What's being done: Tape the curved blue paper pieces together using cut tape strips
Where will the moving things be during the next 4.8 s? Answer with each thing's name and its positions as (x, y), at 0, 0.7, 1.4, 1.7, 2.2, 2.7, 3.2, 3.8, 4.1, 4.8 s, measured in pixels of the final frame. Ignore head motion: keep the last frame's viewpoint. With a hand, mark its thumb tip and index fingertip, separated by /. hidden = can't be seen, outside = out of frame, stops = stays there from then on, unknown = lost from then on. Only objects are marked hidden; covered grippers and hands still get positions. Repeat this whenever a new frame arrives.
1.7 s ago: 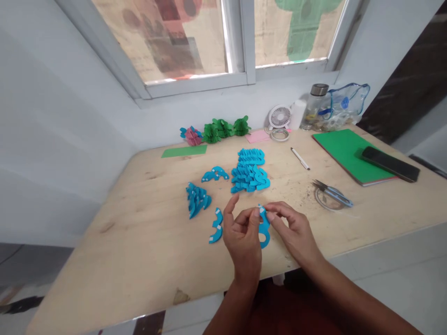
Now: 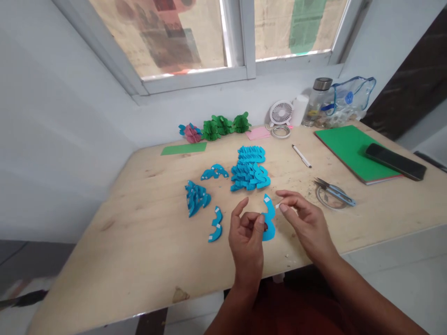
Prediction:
curved blue paper piece: (270, 219) (274, 218) (268, 226) (267, 228) (271, 228) (272, 229) (271, 233) (271, 226) (273, 223) (276, 221)
left hand: (263, 215)/(247, 200) (271, 218)/(258, 206) (268, 223)/(254, 204) (265, 224)/(252, 205) (272, 224)/(257, 204) (272, 224)/(257, 204) (274, 228)/(260, 204) (269, 223)/(254, 204) (270, 223)/(253, 205) (272, 221)/(258, 204)
right hand: (281, 207)/(279, 210) (278, 210)/(275, 213) (278, 221)/(269, 223) (276, 227)/(268, 231) (280, 229)/(273, 232) (282, 233)/(275, 234) (286, 238)/(276, 242) (290, 234)/(283, 225) (286, 225)/(281, 238) (272, 223)/(276, 233)

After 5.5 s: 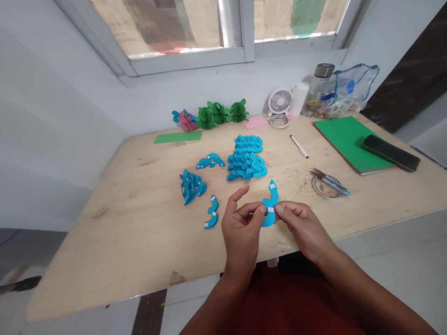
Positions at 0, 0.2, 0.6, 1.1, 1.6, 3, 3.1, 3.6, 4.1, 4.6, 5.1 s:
curved blue paper piece: (270, 206) (271, 206) (271, 208) (270, 205) (283, 200) (281, 191) (280, 191) (279, 191) (276, 193) (276, 194) (266, 192)
left hand: (266, 206)/(248, 188) (266, 206)/(250, 188) (266, 207)/(250, 189) (265, 205)/(248, 189) (274, 213)/(258, 196) (277, 210)/(271, 202) (277, 210)/(277, 208) (275, 211)/(278, 208) (271, 213)/(275, 209) (272, 213)/(275, 214) (260, 212)/(263, 214)
right hand: (275, 206)/(274, 221) (273, 207)/(272, 218) (272, 208)/(272, 219) (272, 205)/(272, 218) (286, 196)/(286, 205) (284, 203)/(282, 207) (284, 204)/(282, 208) (277, 208)/(277, 213) (272, 209)/(273, 214) (275, 211)/(275, 217) (283, 207)/(279, 211)

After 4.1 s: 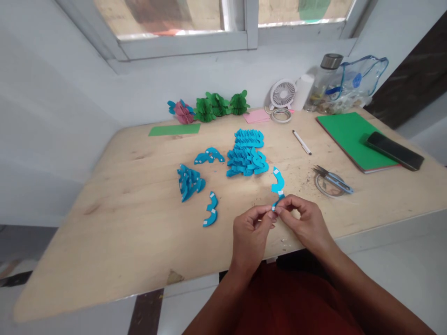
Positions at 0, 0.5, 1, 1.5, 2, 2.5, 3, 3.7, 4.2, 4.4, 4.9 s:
curved blue paper piece: (280, 192) (281, 192) (270, 190) (283, 197) (284, 196) (278, 198) (280, 203) (290, 207) (292, 209) (283, 206) (270, 209)
left hand: (275, 213)/(279, 209) (275, 213)/(279, 213) (264, 211)/(266, 213) (272, 215)/(275, 223) (282, 218)/(287, 206) (276, 220)/(281, 208) (276, 226)/(280, 212) (289, 230)/(292, 220) (289, 233)/(288, 218) (284, 222)/(279, 207) (271, 216)/(269, 207)
right hand: (276, 208)/(277, 213) (279, 210)/(278, 217) (288, 207)/(284, 211) (276, 213)/(278, 222) (285, 207)/(282, 216) (277, 207)/(282, 219) (283, 198)/(278, 202) (294, 196)/(285, 203) (293, 199)/(289, 202) (285, 202)/(281, 202) (272, 207)/(266, 207)

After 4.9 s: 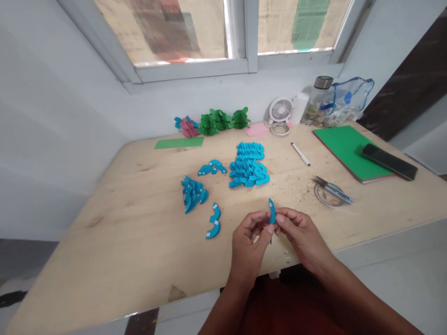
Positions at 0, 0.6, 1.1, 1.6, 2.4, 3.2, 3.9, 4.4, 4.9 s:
curved blue paper piece: (272, 219) (285, 223) (288, 225) (277, 223) (294, 237) (295, 246) (294, 254) (290, 245) (284, 249)
light blue thread snips: (333, 190) (333, 190) (333, 190) (331, 189) (343, 200) (314, 218) (306, 228) (328, 213) (315, 211)
thin roll of white tape: (328, 195) (328, 195) (328, 195) (328, 195) (330, 194) (296, 209) (294, 221) (292, 208) (286, 212)
left hand: (273, 226)/(271, 217) (282, 222)/(278, 209) (292, 224)/(290, 223) (281, 219)/(282, 228) (294, 235)/(298, 236) (298, 241)/(293, 218) (299, 236)/(295, 238) (290, 221)/(284, 229) (284, 226)/(278, 234)
right hand: (274, 217)/(268, 217) (289, 215)/(283, 223) (293, 219)/(292, 230) (330, 193)/(329, 187) (336, 202)/(335, 200) (307, 224)/(310, 227) (306, 231)/(306, 232) (331, 204)/(317, 219) (317, 205)/(307, 223)

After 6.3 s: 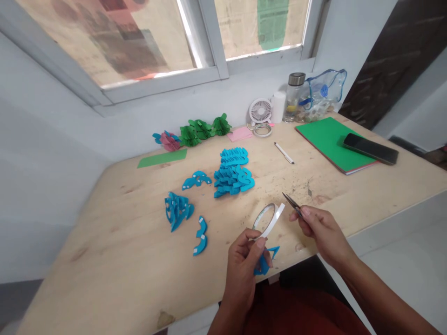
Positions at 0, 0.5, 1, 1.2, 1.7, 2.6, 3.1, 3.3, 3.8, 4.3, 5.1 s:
light blue thread snips: (298, 210) (289, 217) (289, 214) (290, 218) (293, 219) (290, 218) (292, 218) (292, 219) (290, 220) stops
left hand: (265, 236)/(262, 243) (257, 236)/(256, 242) (257, 235)/(257, 240) (260, 236)/(259, 240) (264, 238)/(264, 243) (260, 243)/(260, 246) (266, 246)/(264, 247) stops
right hand: (299, 209)/(291, 224) (290, 216)/(287, 233) (290, 216)/(288, 230) (289, 219)/(288, 231) (293, 221)/(290, 233) (288, 222)/(289, 232) (295, 217)/(287, 235) (294, 215)/(285, 235) (290, 216)/(282, 237) (288, 218)/(284, 235) (289, 220)/(291, 237)

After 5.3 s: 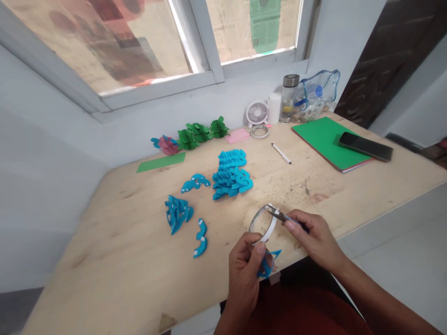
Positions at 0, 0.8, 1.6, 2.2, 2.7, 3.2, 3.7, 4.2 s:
curved blue paper piece: (268, 263) (278, 268) (268, 260) (271, 259) (270, 255) stops
light blue thread snips: (286, 219) (281, 231) (279, 229) (281, 226) (278, 229) stops
thin roll of white tape: (263, 223) (269, 234) (267, 236) (269, 236) (267, 235) (267, 236) hidden hidden
left hand: (262, 242)/(261, 243) (276, 237)/(274, 226) (264, 235)/(269, 244) (268, 234)/(272, 242) (269, 231)/(269, 239) (267, 232)/(266, 244) stops
right hand: (284, 222)/(286, 234) (281, 235)/(282, 252) (280, 231)/(282, 244) (282, 226)/(280, 245) (279, 230)/(287, 252) (277, 233)/(278, 247) (276, 237)/(279, 252) (277, 235)/(280, 253)

